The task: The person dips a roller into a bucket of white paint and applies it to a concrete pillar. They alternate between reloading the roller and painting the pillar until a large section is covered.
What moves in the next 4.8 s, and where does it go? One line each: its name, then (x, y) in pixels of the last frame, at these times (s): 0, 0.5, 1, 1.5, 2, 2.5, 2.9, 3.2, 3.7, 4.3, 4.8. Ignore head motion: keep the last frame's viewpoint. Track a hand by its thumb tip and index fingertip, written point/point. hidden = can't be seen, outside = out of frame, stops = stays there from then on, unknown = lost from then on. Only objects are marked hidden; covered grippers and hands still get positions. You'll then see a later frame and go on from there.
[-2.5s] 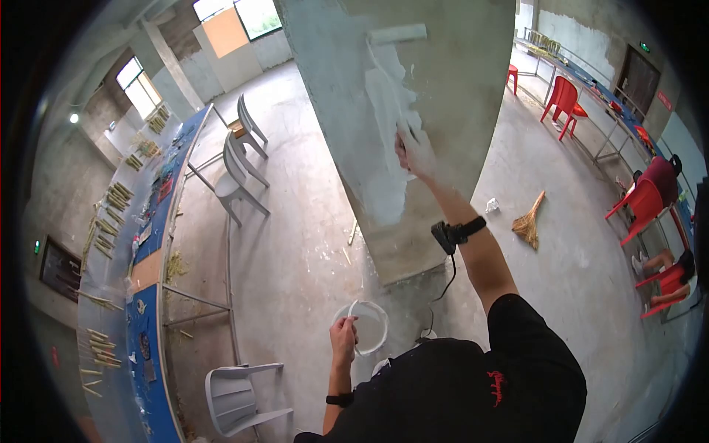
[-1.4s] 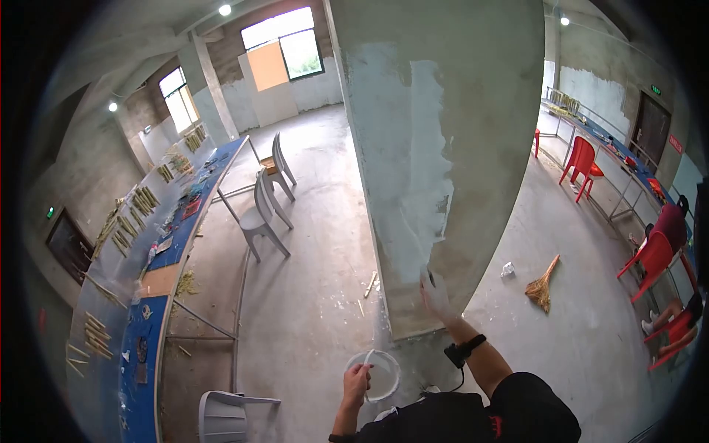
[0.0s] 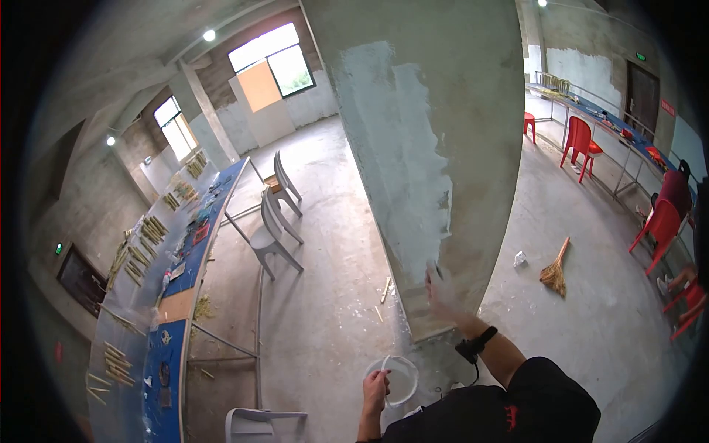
paint roller: (419, 235) (393, 95) (414, 233) (372, 131) (375, 191) (340, 99) (376, 192) (400, 264) (385, 240) (376, 237) (383, 251)
right hand: (430, 261)/(428, 278) (409, 141)/(413, 169) (422, 263)/(422, 280) (387, 174)/(390, 195) (380, 214)/(385, 235) (358, 140)/(365, 168) (386, 218)/(389, 239) (411, 284)/(414, 302) (398, 266)/(399, 281) (388, 270)/(390, 287) (396, 283)/(399, 299)

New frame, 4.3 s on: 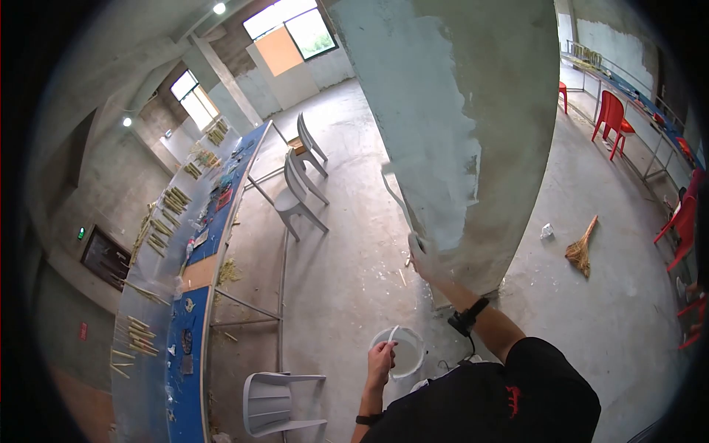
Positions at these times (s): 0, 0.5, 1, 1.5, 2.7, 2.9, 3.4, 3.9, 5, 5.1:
paint roller: (398, 202) (405, 216) (359, 93) (377, 133) (403, 178) (425, 237) (460, 203) (461, 63) (461, 167) (449, 131)
small white paint bucket: (398, 352) (400, 354) (401, 359) (400, 361) (398, 365) (399, 363) (402, 364) (402, 356) (411, 351) (413, 350)
left hand: (392, 343)/(398, 345) (394, 345)/(399, 346) (396, 346)/(401, 348) (395, 349)/(401, 351) (394, 354)/(401, 355) (394, 353)/(401, 355) (397, 352)/(404, 354) (400, 347)/(406, 349) (409, 342)/(413, 344) (411, 341)/(414, 343)
right hand: (410, 237)/(412, 254) (417, 251)/(420, 268) (370, 128)/(379, 154) (391, 157)/(402, 184) (415, 208)/(420, 233) (435, 253)/(436, 273) (469, 227)/(465, 247) (472, 106)/(469, 131) (474, 199)/(474, 219) (466, 171)/(467, 193)

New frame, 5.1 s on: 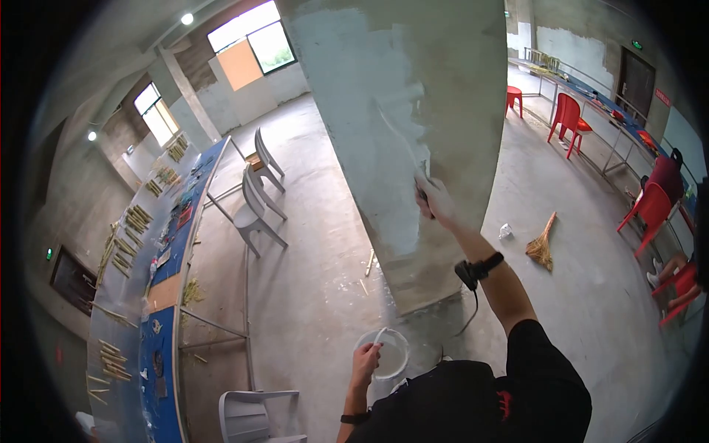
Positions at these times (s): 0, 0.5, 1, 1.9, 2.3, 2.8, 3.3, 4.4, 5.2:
paint roller: (401, 137) (395, 169) (390, 133) (411, 229) (403, 219) (338, 96) (354, 138) (427, 183) (417, 185)
left hand: (379, 345)/(383, 346) (377, 349)/(381, 351) (374, 353)/(379, 355) (373, 353)/(378, 355) (376, 356)/(380, 358) (377, 353)/(379, 360) (377, 357)/(379, 364) (378, 349)/(382, 352) (383, 348)/(387, 354)
right hand: (419, 175)/(421, 196) (410, 201)/(411, 225) (406, 171)/(407, 196) (421, 248)/(422, 267) (418, 247)/(420, 262) (359, 127)/(362, 155) (370, 174)/(374, 200) (435, 216)/(434, 235) (429, 216)/(430, 233)

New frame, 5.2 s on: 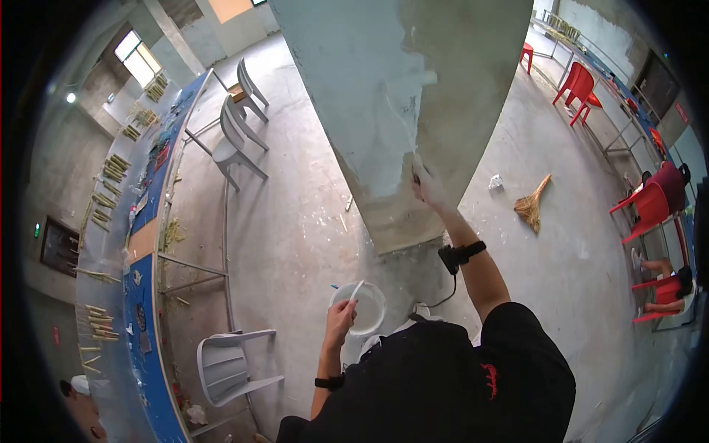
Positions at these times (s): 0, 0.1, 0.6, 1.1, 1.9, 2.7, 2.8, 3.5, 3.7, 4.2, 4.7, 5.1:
paint roller: (405, 124) (399, 103) (407, 180) (407, 153) (369, 192) (352, 189) (354, 191) (337, 180) (355, 206) (369, 185) (361, 231) (352, 185)
small white paint bucket: (359, 309) (358, 309) (352, 314) (350, 314) (336, 322) (341, 320) (341, 320) (339, 321) (341, 325) (332, 336) (327, 340) (325, 338)
left hand: (354, 300)/(358, 306) (354, 300)/(358, 305) (348, 306)/(354, 310) (345, 305)/(350, 309) (331, 315)/(337, 317) (333, 314)/(339, 315) (333, 314)/(339, 316) (332, 316)/(338, 317) (333, 319)/(339, 320) (329, 319)/(336, 328) (329, 331)/(334, 334) (317, 331)/(323, 332)
right hand: (416, 160)/(415, 179) (412, 144)/(411, 166) (417, 206)/(417, 225) (417, 174)/(419, 194) (376, 225)/(379, 232) (360, 215)/(362, 234) (361, 218)/(364, 236) (348, 210)/(351, 231) (367, 229)/(369, 246) (361, 214)/(358, 216) (377, 252)/(377, 255) (359, 208)/(360, 229)

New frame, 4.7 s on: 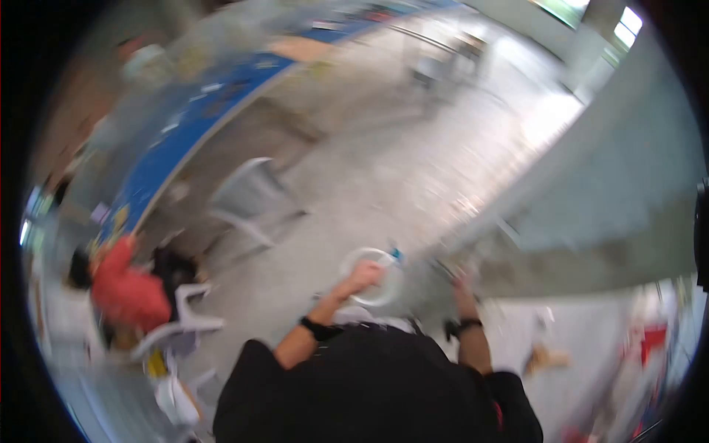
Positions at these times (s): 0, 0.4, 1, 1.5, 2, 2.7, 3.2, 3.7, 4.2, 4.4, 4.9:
paint roller: (474, 241) (525, 217) (511, 229) (492, 243) (502, 237) (538, 257) (538, 264) (559, 242) (528, 273) (528, 304) (477, 318)
small white paint bucket: (372, 277) (379, 276) (377, 275) (381, 276) (382, 276) (392, 278) (428, 275) (440, 281) (443, 284) (445, 284) (478, 290)
left hand: (383, 274)/(381, 280) (381, 266)/(381, 270) (380, 265)/(380, 270) (379, 263)/(381, 268) (381, 263)/(383, 268) (395, 263)/(395, 270) (429, 258)/(426, 264) (444, 263)/(440, 269) (447, 267)/(443, 273) (450, 269)/(446, 274) (479, 275)/(477, 282)
right hand: (466, 267)/(462, 267) (511, 235)/(494, 246) (498, 247)/(483, 259) (482, 258)/(467, 272) (487, 253)/(475, 267) (525, 274)/(509, 284) (525, 289)/(509, 298) (543, 274)/(530, 284) (515, 299)/(506, 309) (533, 332)/(526, 351) (487, 336)/(487, 350)

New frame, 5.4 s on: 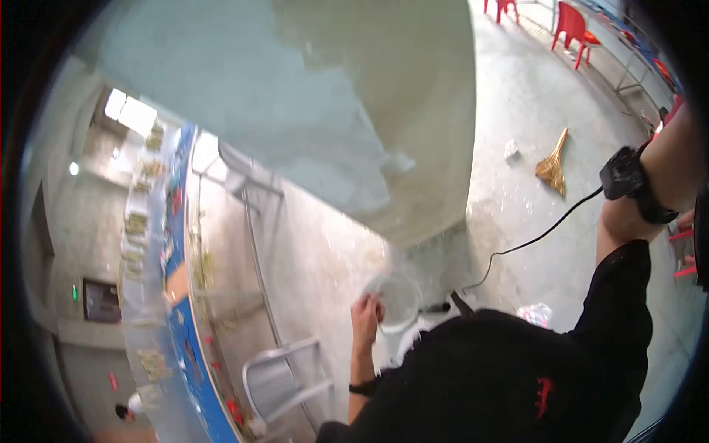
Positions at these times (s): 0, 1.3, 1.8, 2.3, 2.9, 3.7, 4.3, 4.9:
paint roller: (419, 310) (420, 290) (426, 294) (418, 299) (414, 290) (424, 283) (424, 286) (438, 253)
small white paint bucket: (392, 302) (403, 279) (409, 280) (399, 287) (388, 289) (403, 274) (391, 280) (392, 283)
left hand: (373, 294)/(383, 297) (388, 269)/(395, 271) (390, 268)/(398, 272) (387, 273)/(395, 276) (380, 282)/(389, 283) (388, 269)/(396, 270) (378, 272)/(385, 273) (379, 278)/(386, 279)

